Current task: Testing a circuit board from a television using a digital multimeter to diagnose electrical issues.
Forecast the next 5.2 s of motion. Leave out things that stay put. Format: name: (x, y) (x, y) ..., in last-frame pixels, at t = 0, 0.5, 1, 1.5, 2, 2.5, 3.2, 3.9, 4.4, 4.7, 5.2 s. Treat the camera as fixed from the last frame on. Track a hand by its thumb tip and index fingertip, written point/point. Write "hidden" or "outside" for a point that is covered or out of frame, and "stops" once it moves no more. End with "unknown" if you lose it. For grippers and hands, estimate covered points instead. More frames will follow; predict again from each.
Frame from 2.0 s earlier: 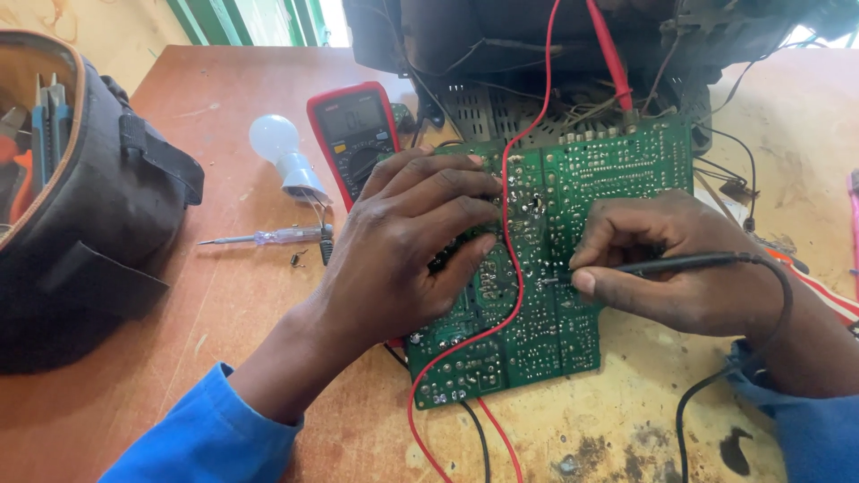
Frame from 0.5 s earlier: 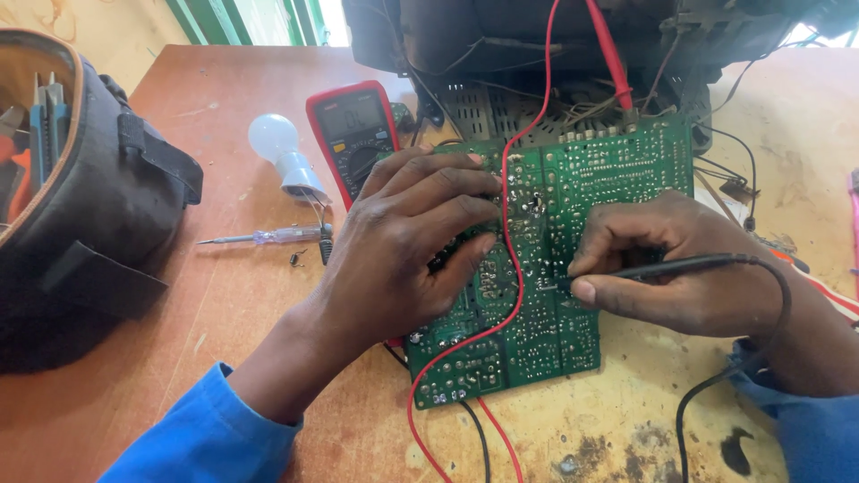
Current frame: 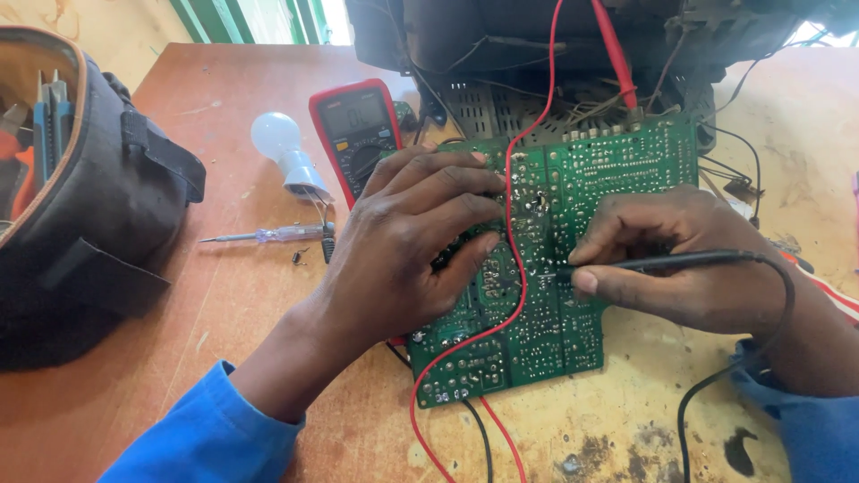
black multimeter probe: (647, 263) (633, 267) (623, 266) (625, 266) (599, 280) (599, 280) (597, 281) (596, 298) (593, 303) (591, 307) (596, 293)
red multimeter test lead: (509, 199) (517, 193) (474, 189) (468, 180) (485, 194) (487, 200) (465, 193) (466, 184) stops
left hand: (502, 232)/(505, 219) (478, 221)/(532, 196) (504, 242)/(473, 244) (445, 239)/(472, 220) (482, 235)/(502, 196) (451, 243)/(497, 241) (457, 241)/(460, 247) (471, 244)/(469, 244) (479, 240)/(467, 247) (481, 237)/(467, 246) (463, 241)/(457, 244)
right hand: (577, 281)/(583, 275) (572, 291)/(560, 269) (571, 289)/(553, 263) (577, 285)/(558, 265) (565, 292)/(540, 272) (565, 291)/(536, 273) (565, 288)/(535, 270) (549, 296)/(537, 284) (543, 297)/(535, 286) (540, 299)/(533, 289) (547, 285)/(535, 270)

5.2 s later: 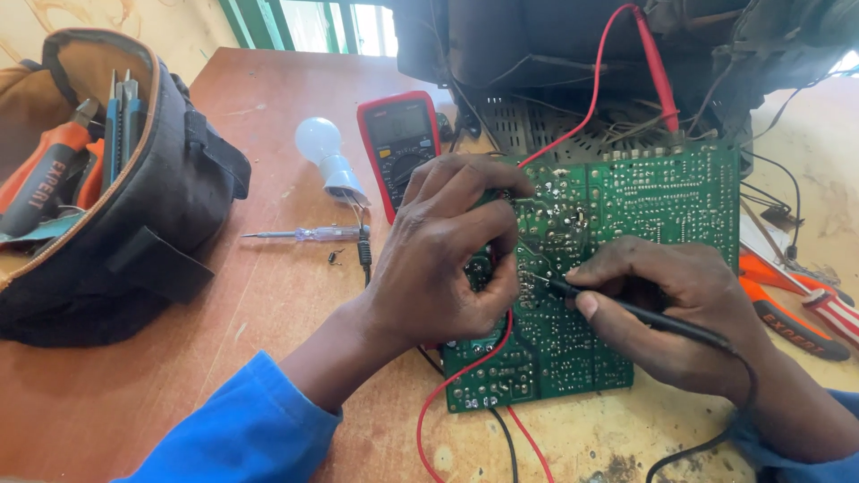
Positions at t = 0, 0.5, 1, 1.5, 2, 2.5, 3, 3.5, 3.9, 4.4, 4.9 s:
black multimeter probe: (631, 311) (637, 309) (638, 308) (632, 302) (632, 301) (639, 306) (637, 314) (635, 314) (638, 316) (638, 323) (638, 327)
right hand: (581, 301)/(569, 285) (583, 297)/(575, 283) (585, 300)/(573, 282) (581, 294)/(571, 275) (581, 294)/(570, 276) (587, 298)/(577, 282) (584, 308)/(578, 298) (580, 307)/(575, 300) (576, 314)/(577, 303) (575, 321)/(574, 311) (576, 326)/(575, 312)

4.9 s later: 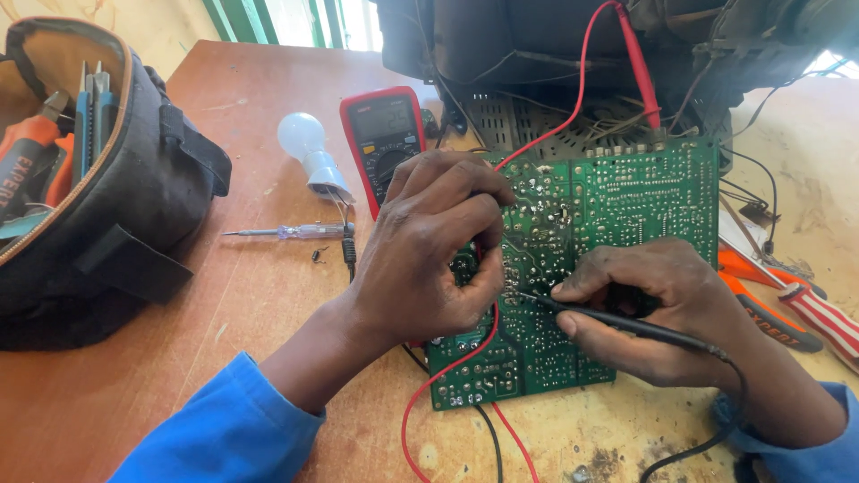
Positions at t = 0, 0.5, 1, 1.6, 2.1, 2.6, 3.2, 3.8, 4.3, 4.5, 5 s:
black multimeter probe: (620, 322) (622, 321) (619, 328) (619, 320) (573, 354) (576, 350) (576, 336) (563, 300) (565, 290) (563, 292) (552, 301)
left hand: (486, 251)/(483, 250) (486, 250)/(484, 250) (479, 239)/(504, 225) (470, 202)/(502, 178) (484, 213)/(507, 193) (482, 206)/(507, 197) (458, 190)/(496, 192) (420, 195)/(483, 193) (420, 203)/(486, 198) (425, 203)/(485, 199) (437, 204)/(487, 204)
right hand: (560, 321)/(559, 307) (562, 318)/(561, 307) (556, 325)/(555, 313) (559, 326)/(557, 310) (534, 369)/(518, 349) (531, 370)/(510, 346) (540, 351)/(519, 325) (546, 319)/(519, 274) (549, 305)/(525, 261) (544, 311)/(522, 266) (538, 321)/(515, 279)

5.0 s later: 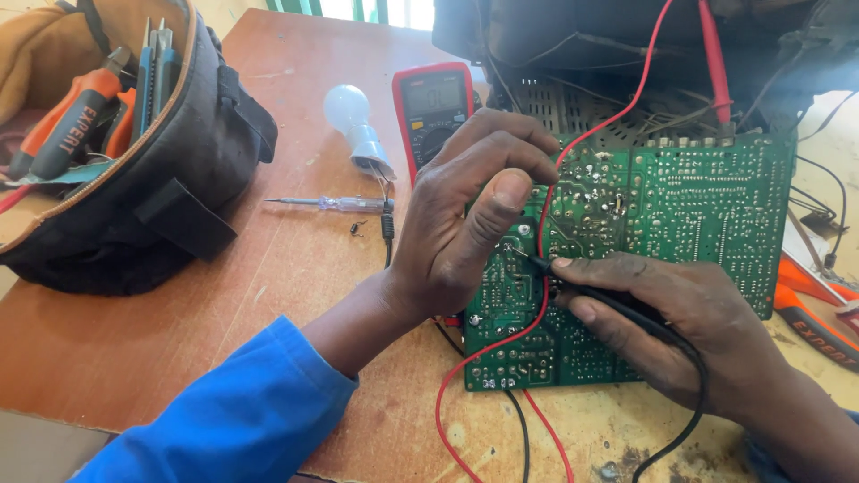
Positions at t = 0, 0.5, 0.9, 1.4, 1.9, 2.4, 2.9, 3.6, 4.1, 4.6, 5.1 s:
black multimeter probe: (599, 295) (602, 293) (603, 295) (719, 246) (718, 249) (721, 248) (719, 259) (717, 259) (715, 262) (711, 267) (705, 263)
left hand: (514, 179)/(551, 187) (525, 184)/(557, 190) (536, 193)/(559, 192) (577, 224)/(572, 196) (563, 214)/(564, 203) (564, 216)/(564, 207) (564, 217)/(562, 213) (567, 216)/(561, 215) (566, 217)/(561, 217) (564, 218)/(564, 221) (566, 222)/(563, 224)
right hand: (581, 315)/(560, 270) (579, 314)/(557, 269) (579, 312)/(557, 267) (672, 226)/(679, 217) (675, 226)/(658, 210) (675, 224)/(656, 206) (653, 236)/(654, 224) (651, 239)/(649, 228) (651, 241)/(648, 230) (649, 245)/(647, 232) (649, 246)/(645, 224)

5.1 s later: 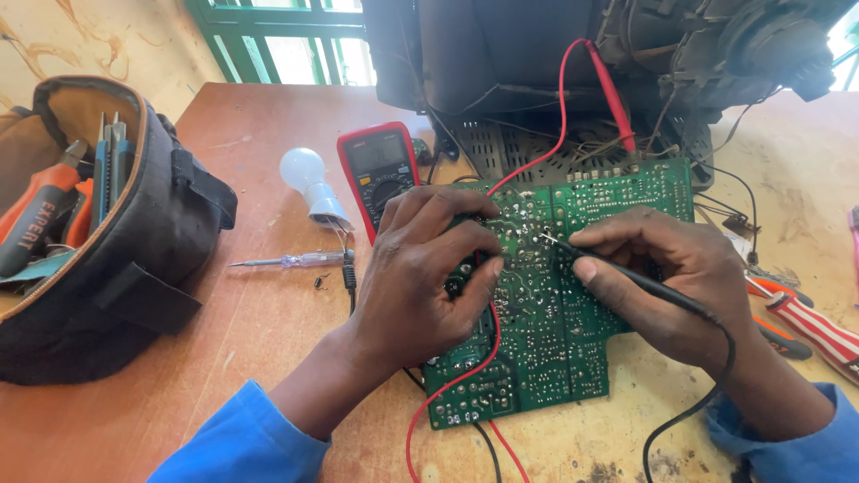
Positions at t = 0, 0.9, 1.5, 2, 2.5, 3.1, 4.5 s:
black multimeter probe: (631, 276) (630, 280) (735, 176) (736, 165) stops
right hand: (581, 266)/(576, 247) (581, 266)/(578, 246) (674, 177)/(663, 169) (680, 168)/(681, 179) (684, 162)/(675, 171) stops

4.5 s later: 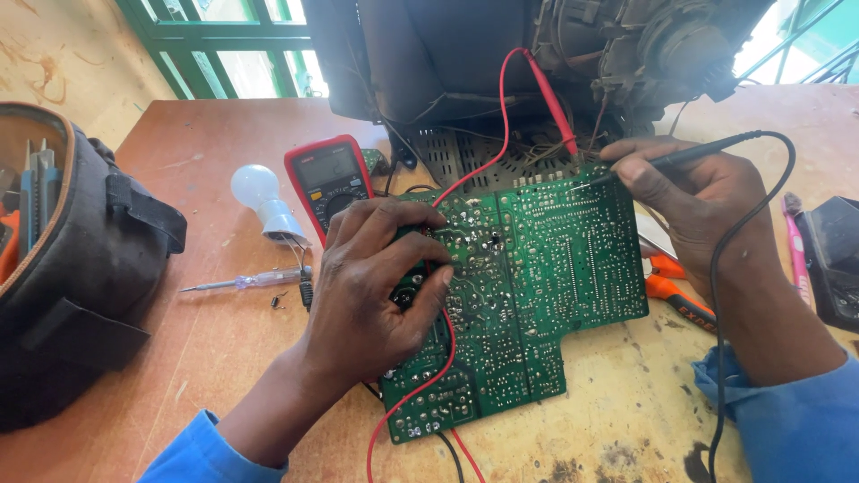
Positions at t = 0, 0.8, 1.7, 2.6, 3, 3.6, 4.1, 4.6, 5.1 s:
black multimeter probe: (668, 160) (668, 162) (669, 161) (650, 183) (648, 185) (649, 185) (685, 159) stops
right hand: (619, 164)/(610, 167) (617, 171)/(611, 177) (617, 165)/(606, 169) (607, 204)/(606, 209) (605, 206)/(608, 212) (608, 203)/(609, 211) (644, 170)/(629, 177) (639, 177)/(630, 182) (637, 180)/(628, 189)

